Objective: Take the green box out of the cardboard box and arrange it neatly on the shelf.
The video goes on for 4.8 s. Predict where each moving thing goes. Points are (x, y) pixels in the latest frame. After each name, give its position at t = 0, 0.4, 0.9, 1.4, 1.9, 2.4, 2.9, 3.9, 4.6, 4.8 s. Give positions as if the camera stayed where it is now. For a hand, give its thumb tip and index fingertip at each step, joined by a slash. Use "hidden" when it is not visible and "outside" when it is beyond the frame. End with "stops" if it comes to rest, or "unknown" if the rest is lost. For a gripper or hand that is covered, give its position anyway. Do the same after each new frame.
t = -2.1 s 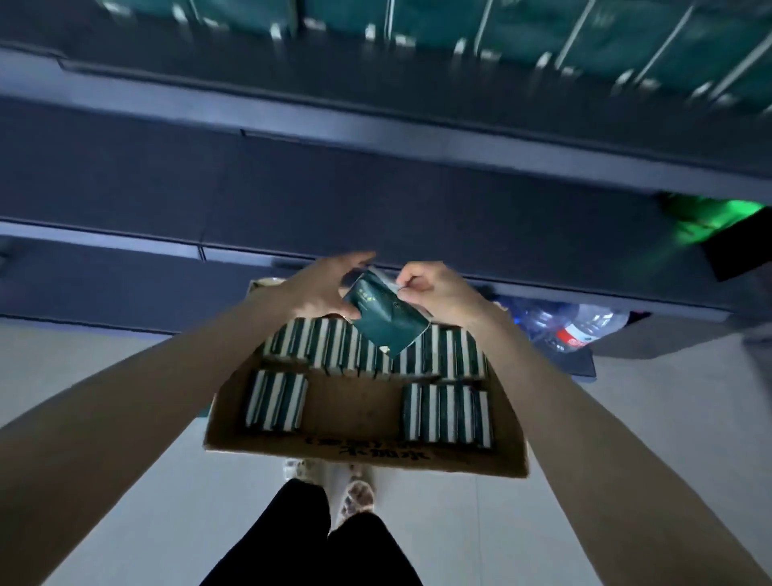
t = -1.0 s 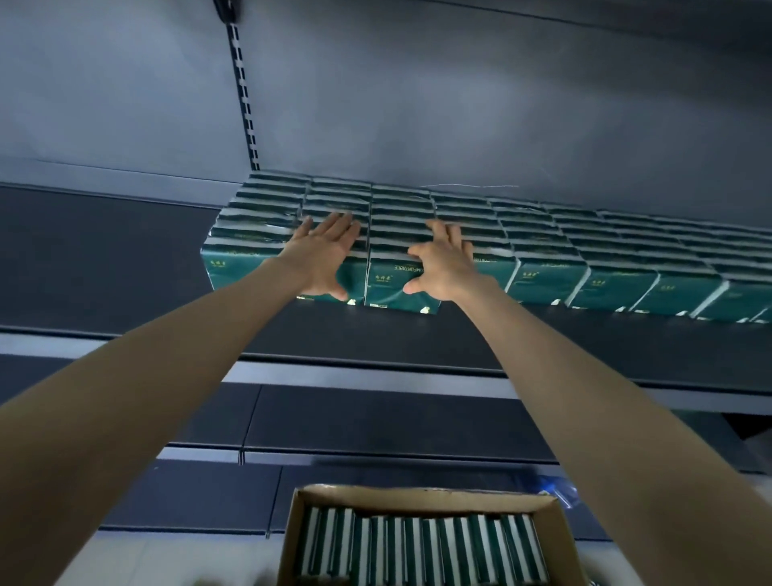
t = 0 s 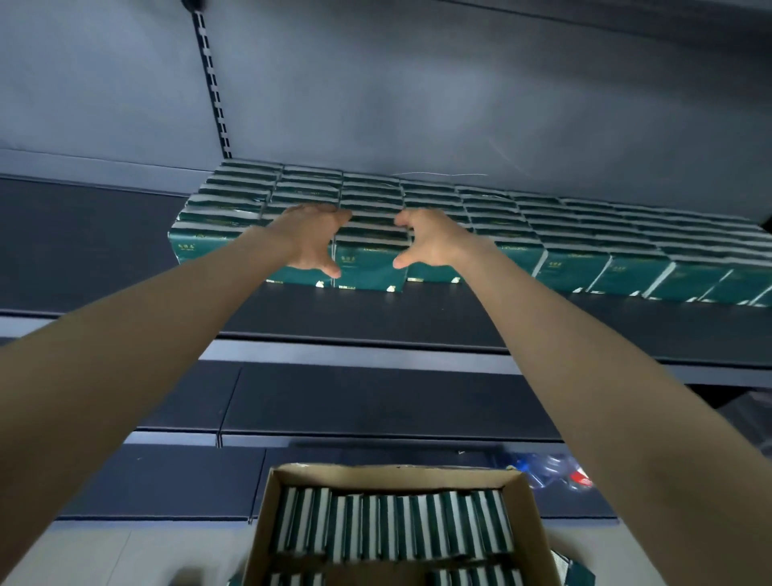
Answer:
green box: (442, 579) (442, 579) (442, 579) (442, 579) outside (457, 541) (467, 377) (433, 270) (440, 272) (440, 272)
left hand: (339, 277)/(350, 207) (443, 385)/(436, 318) (469, 537)/(457, 475) outside/(419, 523) outside/(410, 532) (441, 551)/(431, 474) (454, 390)/(427, 346) (379, 280)/(391, 214) (422, 285)/(427, 226) (471, 340)/(467, 279)
right hand: (396, 266)/(396, 216) (506, 373)/(491, 330) (518, 536)/(506, 499) outside/(465, 576) outside (469, 523)/(468, 525) (480, 402)/(468, 347) (436, 278)/(441, 211) (476, 285)/(466, 238) (524, 339)/(510, 296)

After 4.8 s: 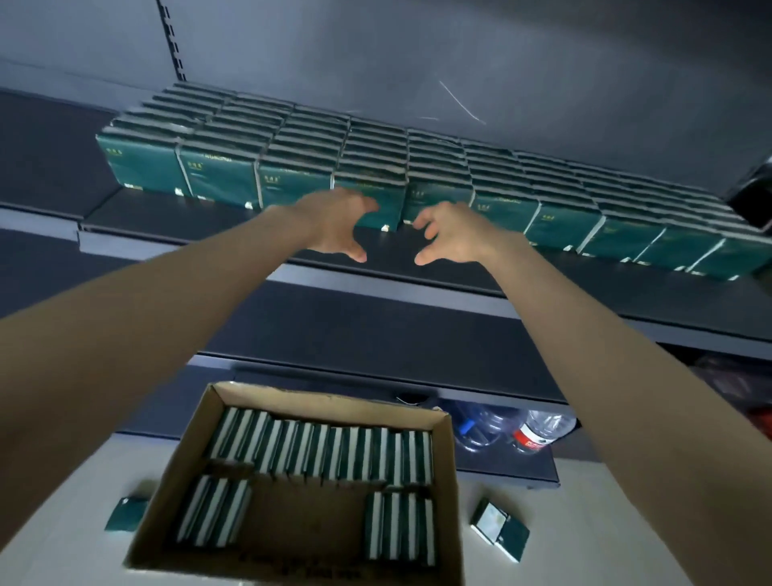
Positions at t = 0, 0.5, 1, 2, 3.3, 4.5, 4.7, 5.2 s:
green box: (374, 526) (374, 526) (374, 526) (362, 516) (438, 221) stops
left hand: (365, 258)/(373, 203) (378, 449)/(371, 402) (339, 549)/(321, 571) (330, 550)/(314, 565) (378, 220)/(390, 149) (404, 230)/(415, 177) (428, 299)/(427, 245) (399, 492)/(377, 462)
right hand: (416, 262)/(415, 225) (418, 449)/(417, 419) (378, 533)/(388, 511) (369, 517)/(372, 518) (438, 219)/(443, 185) (463, 226)/(462, 184) (480, 291)/(475, 255) (437, 478)/(434, 448)

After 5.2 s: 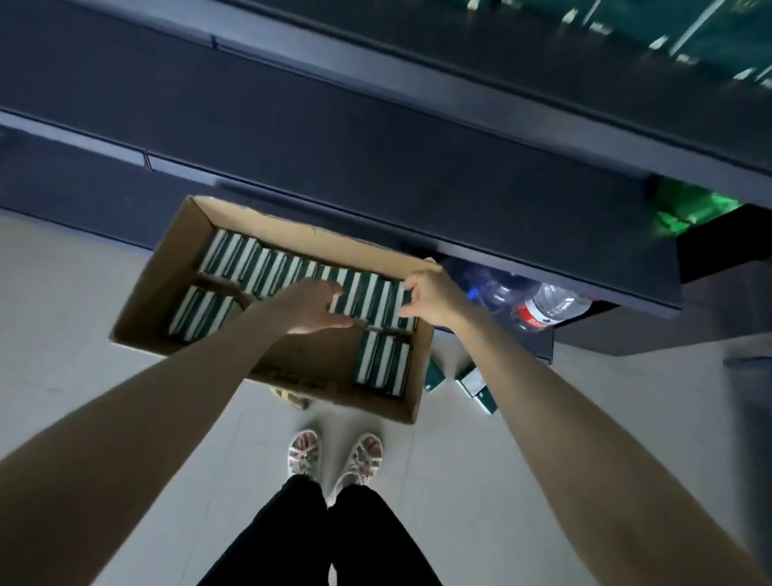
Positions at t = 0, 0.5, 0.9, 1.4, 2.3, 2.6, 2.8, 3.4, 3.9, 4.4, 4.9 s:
green box: (365, 358) (365, 358) (363, 352) (350, 317) outside outside outside outside stops
left hand: (354, 319)/(341, 290) (317, 363)/(300, 377) (315, 367)/(295, 386) (318, 332)/(316, 300) outside outside outside outside (397, 116)/(413, 58) (337, 332)/(330, 313) (316, 373)/(296, 391)
right hand: (398, 314)/(405, 288) (353, 365)/(369, 358) (351, 360)/(375, 353) (360, 323)/(364, 308) outside outside outside outside (471, 116)/(483, 72) (369, 321)/(386, 306) (364, 368)/(389, 358)

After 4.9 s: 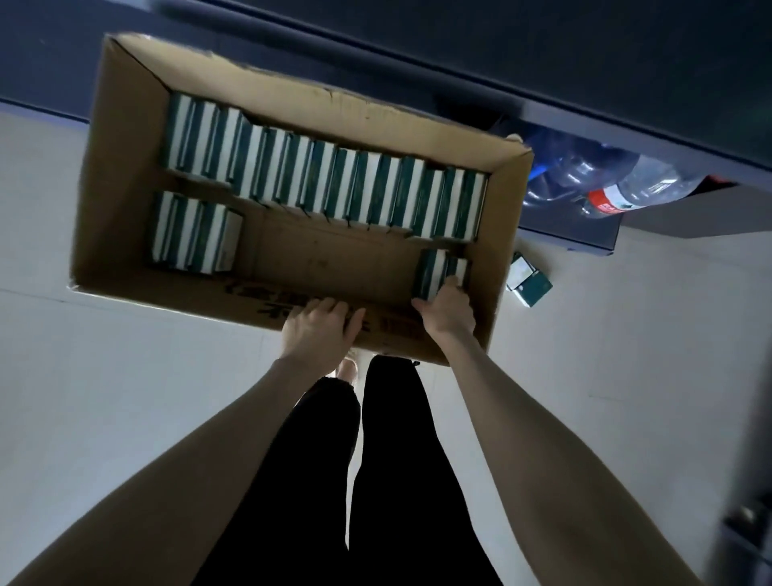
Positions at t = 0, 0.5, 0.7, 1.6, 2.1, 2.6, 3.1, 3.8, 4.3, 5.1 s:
green box: (429, 273) (407, 269) (404, 252) hidden hidden outside outside stops
green box: (388, 192) (388, 192) (388, 192) (388, 192) (388, 192) (388, 192) (388, 192) (388, 192) (388, 192) (363, 188)
left hand: (357, 313)/(333, 334) (356, 311)/(335, 322) (359, 294)/(347, 262) unknown
right hand: (415, 297)/(444, 279) (411, 291)/(420, 279) (422, 277)/(428, 252) unknown

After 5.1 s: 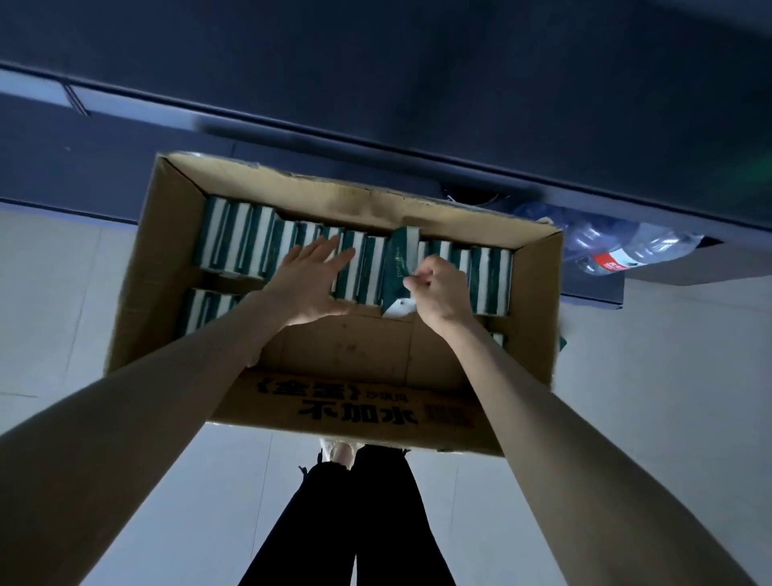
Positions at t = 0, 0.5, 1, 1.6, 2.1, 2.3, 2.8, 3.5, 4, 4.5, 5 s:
green box: (401, 271) (657, 134) hidden outside outside outside outside stops
left hand: (352, 303)/(352, 238) (621, 141)/outside unknown
right hand: (408, 271)/(411, 278) outside unknown

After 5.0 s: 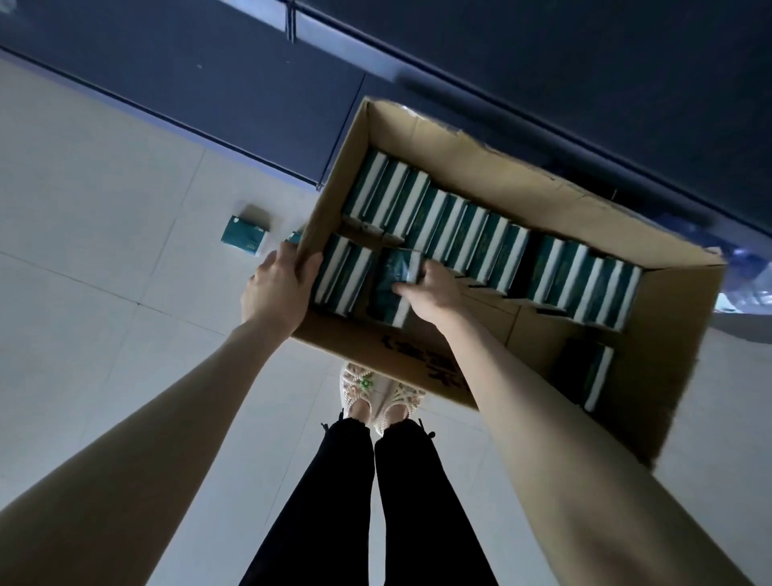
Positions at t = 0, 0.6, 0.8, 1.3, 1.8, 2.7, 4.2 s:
green box: (394, 288) outside hidden hidden outside outside outside
left hand: (318, 251)/(299, 250) outside unknown
right hand: (395, 282)/(409, 273) outside unknown

